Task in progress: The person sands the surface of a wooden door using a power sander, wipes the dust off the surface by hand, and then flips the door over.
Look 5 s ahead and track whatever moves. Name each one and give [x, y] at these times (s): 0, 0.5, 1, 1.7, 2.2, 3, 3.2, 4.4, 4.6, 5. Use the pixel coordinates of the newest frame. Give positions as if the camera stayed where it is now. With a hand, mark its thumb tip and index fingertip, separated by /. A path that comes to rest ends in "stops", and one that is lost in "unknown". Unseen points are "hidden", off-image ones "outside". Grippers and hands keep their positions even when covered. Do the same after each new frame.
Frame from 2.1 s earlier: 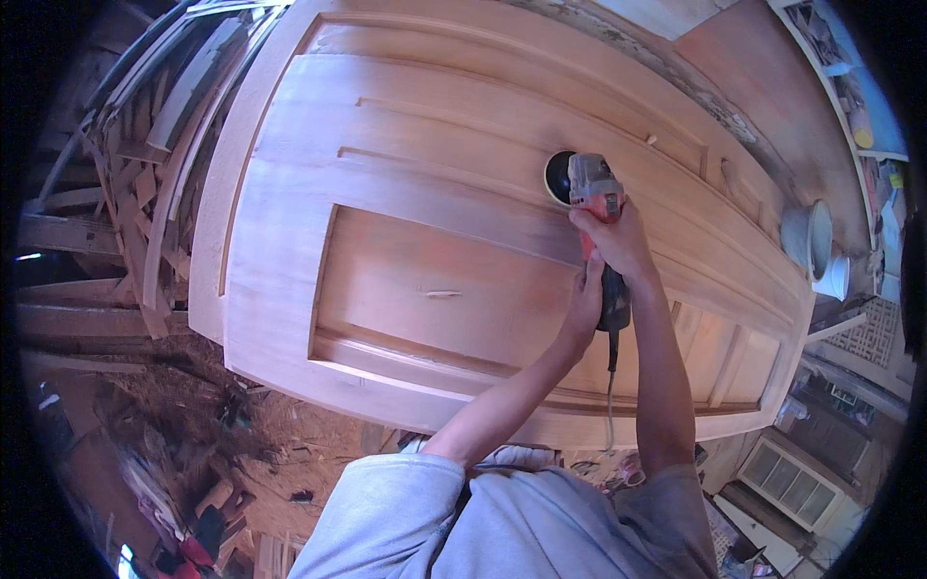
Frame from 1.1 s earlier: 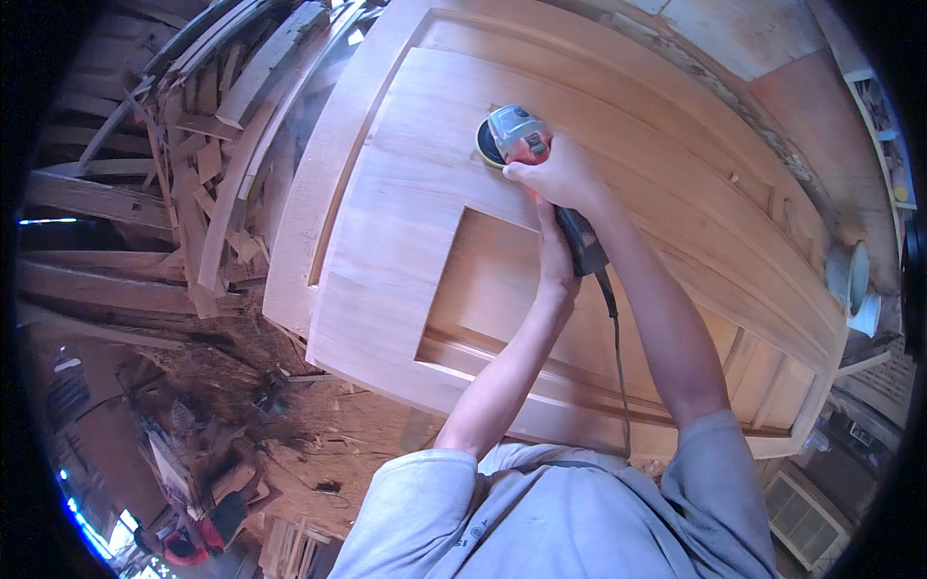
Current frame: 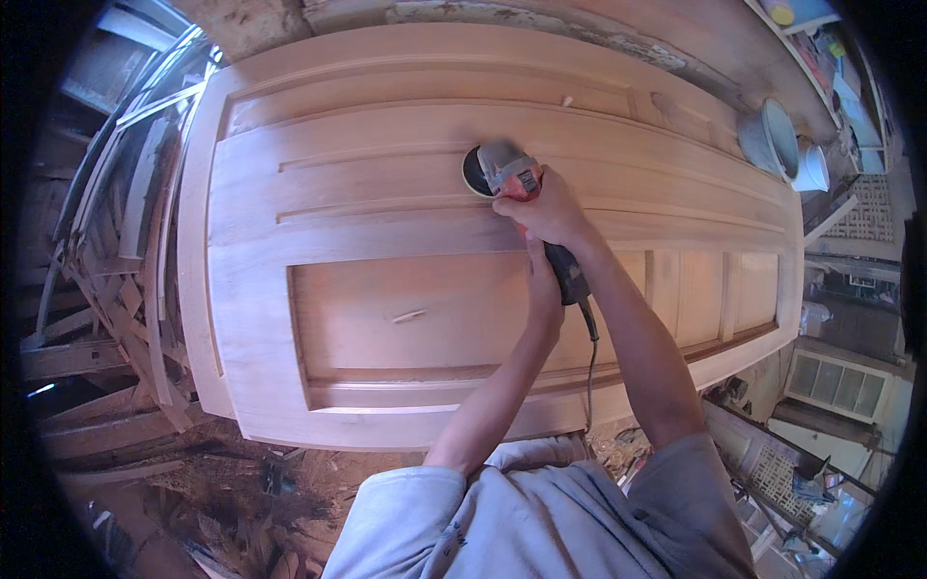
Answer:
red and black corded power sander: [533, 217] [637, 226] [686, 223] [513, 218] [385, 214] [468, 219] [555, 225] [739, 262] [692, 255] [551, 221]
left hand: [524, 233]/[552, 226] [633, 240]/[653, 248] [682, 234]/[693, 250] [509, 236]/[543, 245] [375, 232]/[419, 226] [453, 239]/[495, 237] [542, 242]/[573, 253] [742, 281]/[735, 288] [693, 279]/[684, 280] [557, 237]/[571, 251]
right hand: [499, 206]/[514, 189] [615, 209]/[627, 196] [669, 205]/[670, 198] [480, 200]/[496, 190] [343, 208]/[365, 186] [432, 206]/[464, 191] [523, 204]/[547, 197] [746, 243]/[738, 244] [698, 236]/[692, 233] [533, 190]/[546, 174]

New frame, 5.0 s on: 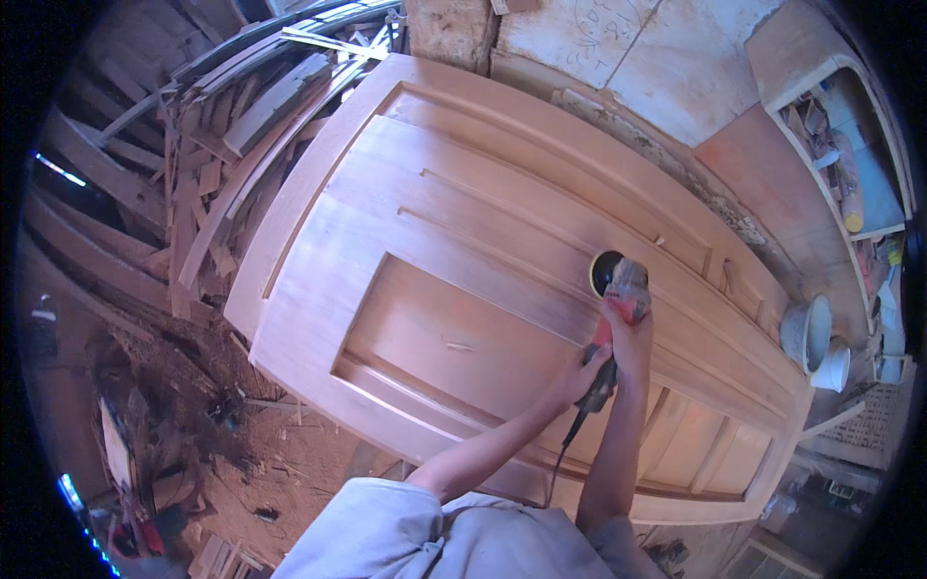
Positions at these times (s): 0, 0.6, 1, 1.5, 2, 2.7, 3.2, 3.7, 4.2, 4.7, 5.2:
red and black corded power sander: [610, 330] [599, 268] [579, 263] [527, 233] [470, 195] [565, 247] [587, 271] [477, 202] [552, 241] [655, 305] [718, 356]
left hand: [609, 344]/[612, 360] [591, 270]/[602, 299] [572, 267]/[584, 298] [520, 240]/[542, 268] [453, 199]/[485, 212] [551, 259]/[573, 275] [574, 279]/[589, 301] [457, 207]/[488, 210] [538, 247]/[564, 255] [645, 314]/[659, 325] [712, 364]/[714, 375]
right hand: [609, 301]/[623, 293] [590, 241]/[605, 244] [570, 232]/[581, 236] [511, 203]/[522, 208] [439, 170]/[454, 172] [546, 215]/[561, 221] [570, 240]/[583, 247] [448, 176]/[469, 178] [534, 213]/[555, 214] [643, 278]/[653, 285] [716, 330]/[717, 334]

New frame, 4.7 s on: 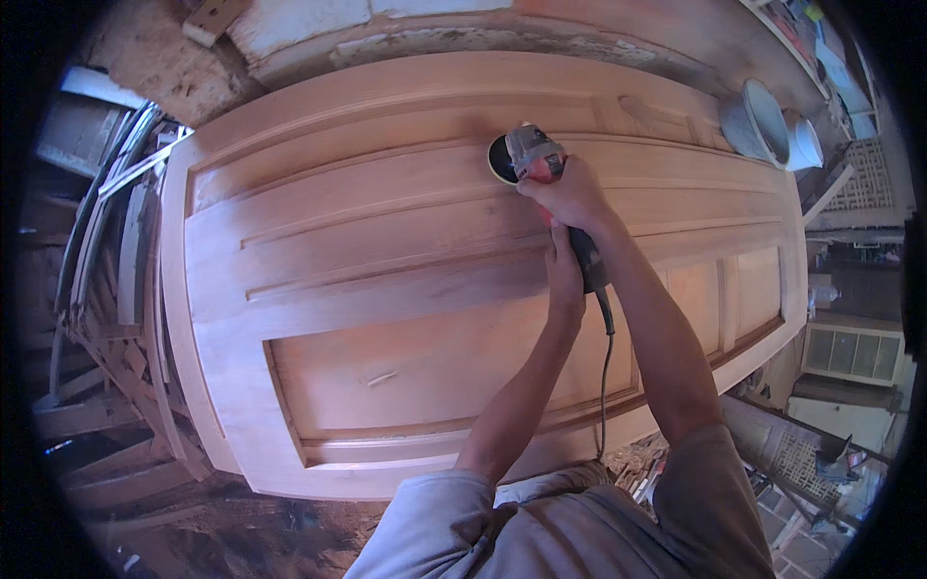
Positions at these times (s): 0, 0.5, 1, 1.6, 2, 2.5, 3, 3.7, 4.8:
red and black corded power sander: [559, 203] [672, 208] [660, 200] [539, 205] [517, 205] [649, 211] [726, 211] [693, 191] [750, 212]
left hand: [552, 221]/[581, 219] [671, 221]/[680, 229] [658, 215]/[670, 224] [526, 223]/[553, 213] [510, 227]/[537, 215] [644, 224]/[660, 223] [723, 219]/[729, 229] [699, 206]/[702, 202] [751, 220]/[755, 231]
right hand: [525, 183]/[545, 180] [653, 183]/[658, 184] [640, 180]/[648, 182] [503, 185]/[521, 173] [483, 193]/[505, 175] [630, 189]/[641, 187] [712, 188]/[714, 192] [682, 172]/[683, 170] [739, 192]/[738, 192]

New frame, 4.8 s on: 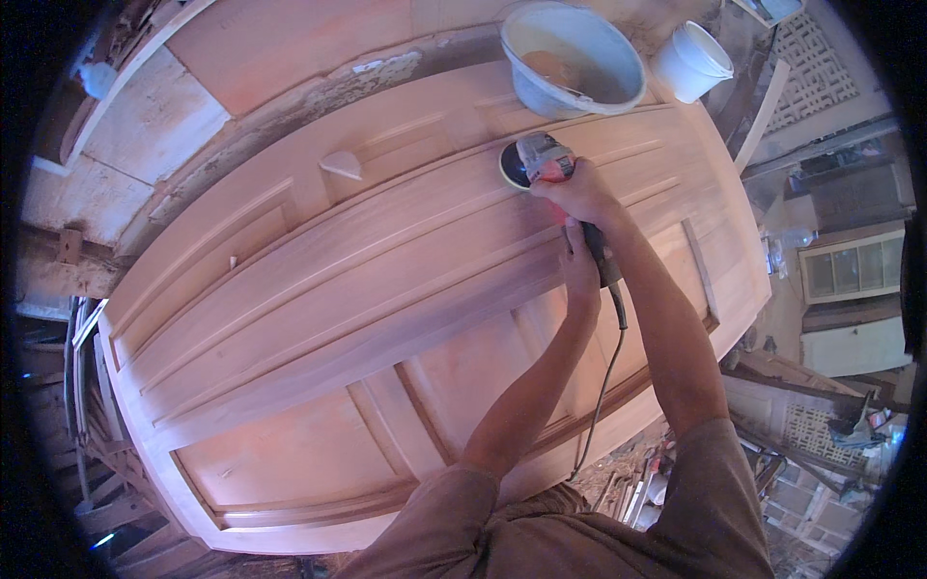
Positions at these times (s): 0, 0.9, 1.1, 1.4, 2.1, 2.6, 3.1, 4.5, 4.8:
red and black corded power sander: [571, 206] [487, 211] [420, 243] [299, 300] [185, 372] [190, 417] [495, 557] [737, 477] [749, 427]
left hand: [567, 221]/[593, 229] [479, 232]/[515, 227] [411, 267]/[449, 250] [289, 326]/[333, 306] [186, 392]/[200, 361] [202, 450]/[215, 424] [429, 574]/[432, 545] [564, 515]/[554, 508] [596, 511]/[582, 508]
right hand: [533, 186]/[548, 181] [446, 201]/[463, 188] [379, 233]/[403, 218] [266, 295]/[285, 273] [166, 376]/[174, 351] [156, 417]/[167, 387] [491, 552]/[502, 528] [757, 467]/[753, 455] [766, 414]/[761, 399]

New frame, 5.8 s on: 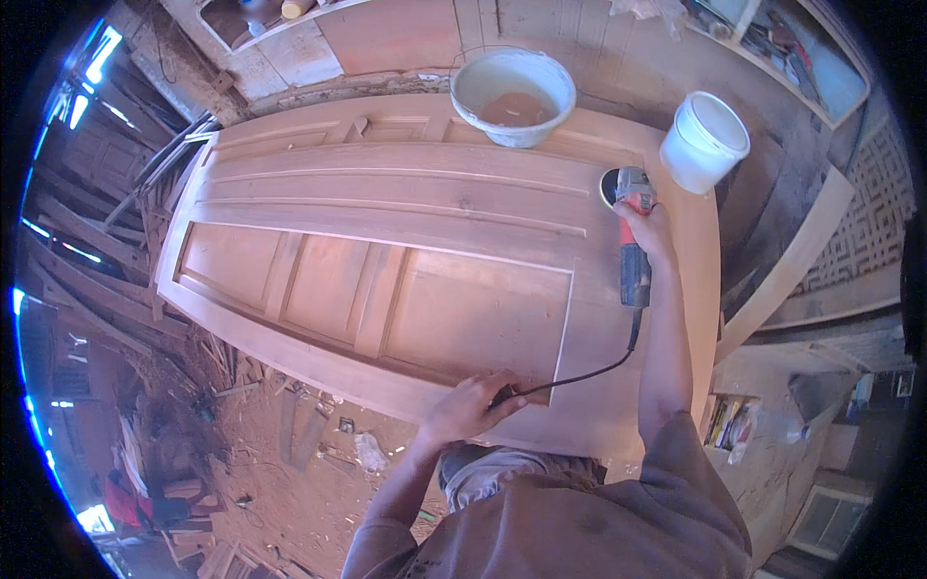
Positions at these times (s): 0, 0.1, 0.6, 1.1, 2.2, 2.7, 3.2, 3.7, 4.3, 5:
red and black corded power sander: [633, 234] [625, 219] [608, 213] [577, 204] [600, 210] [535, 198] [491, 190] [589, 205] [519, 195] [579, 200]
left hand: [522, 404]/[516, 389] [532, 384]/[526, 372] [595, 219]/[615, 224] [571, 214]/[588, 218] [593, 218]/[610, 227] [526, 205]/[548, 205] [484, 196]/[510, 194] [582, 212]/[601, 217] [513, 203]/[535, 201] [574, 208]/[594, 212]
right hand: [616, 207]/[625, 206] [610, 194]/[616, 195] [591, 183]/[603, 190] [554, 178]/[572, 182] [576, 181]/[593, 185] [509, 173]/[533, 172] [467, 169]/[491, 164] [564, 176]/[584, 174] [496, 171]/[520, 170] [559, 174]/[577, 177]

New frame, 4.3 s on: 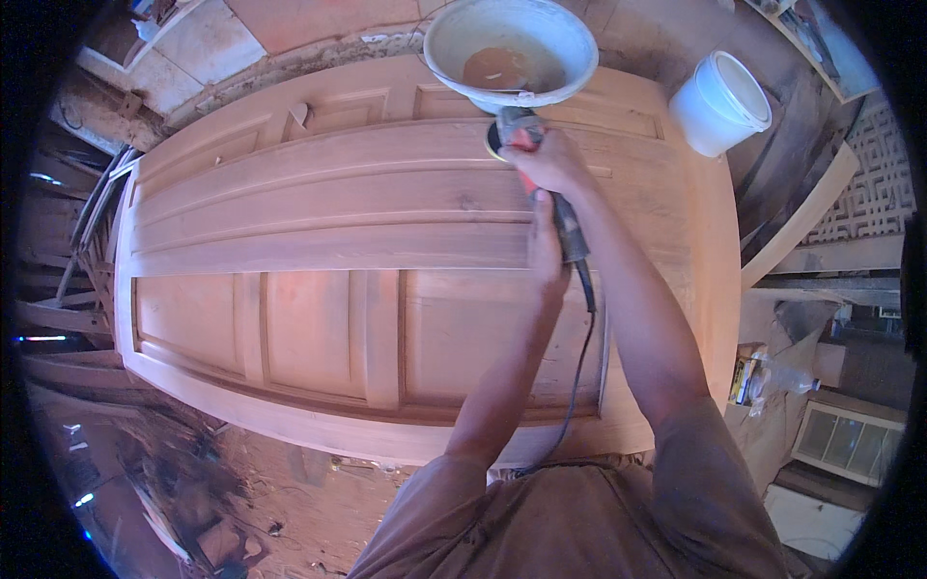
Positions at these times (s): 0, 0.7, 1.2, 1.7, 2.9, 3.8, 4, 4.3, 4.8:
red and black corded power sander: [540, 181] [616, 181] [716, 228] [752, 372] [694, 486] [735, 300] [733, 302] [737, 306] [742, 315]
left hand: [538, 196]/[559, 186] [611, 196]/[627, 194] [724, 243]/[721, 260] [732, 411]/[722, 384] [595, 534]/[596, 514] [504, 449]/[498, 444] stops
right hand: [508, 153]/[532, 145] [587, 152]/[602, 152] [712, 194]/[712, 196] [784, 358]/[755, 329] [719, 480]/[702, 453] [719, 302]/[746, 287] [716, 309]/[748, 292] [719, 313]/[748, 296] [641, 364]/[678, 321]

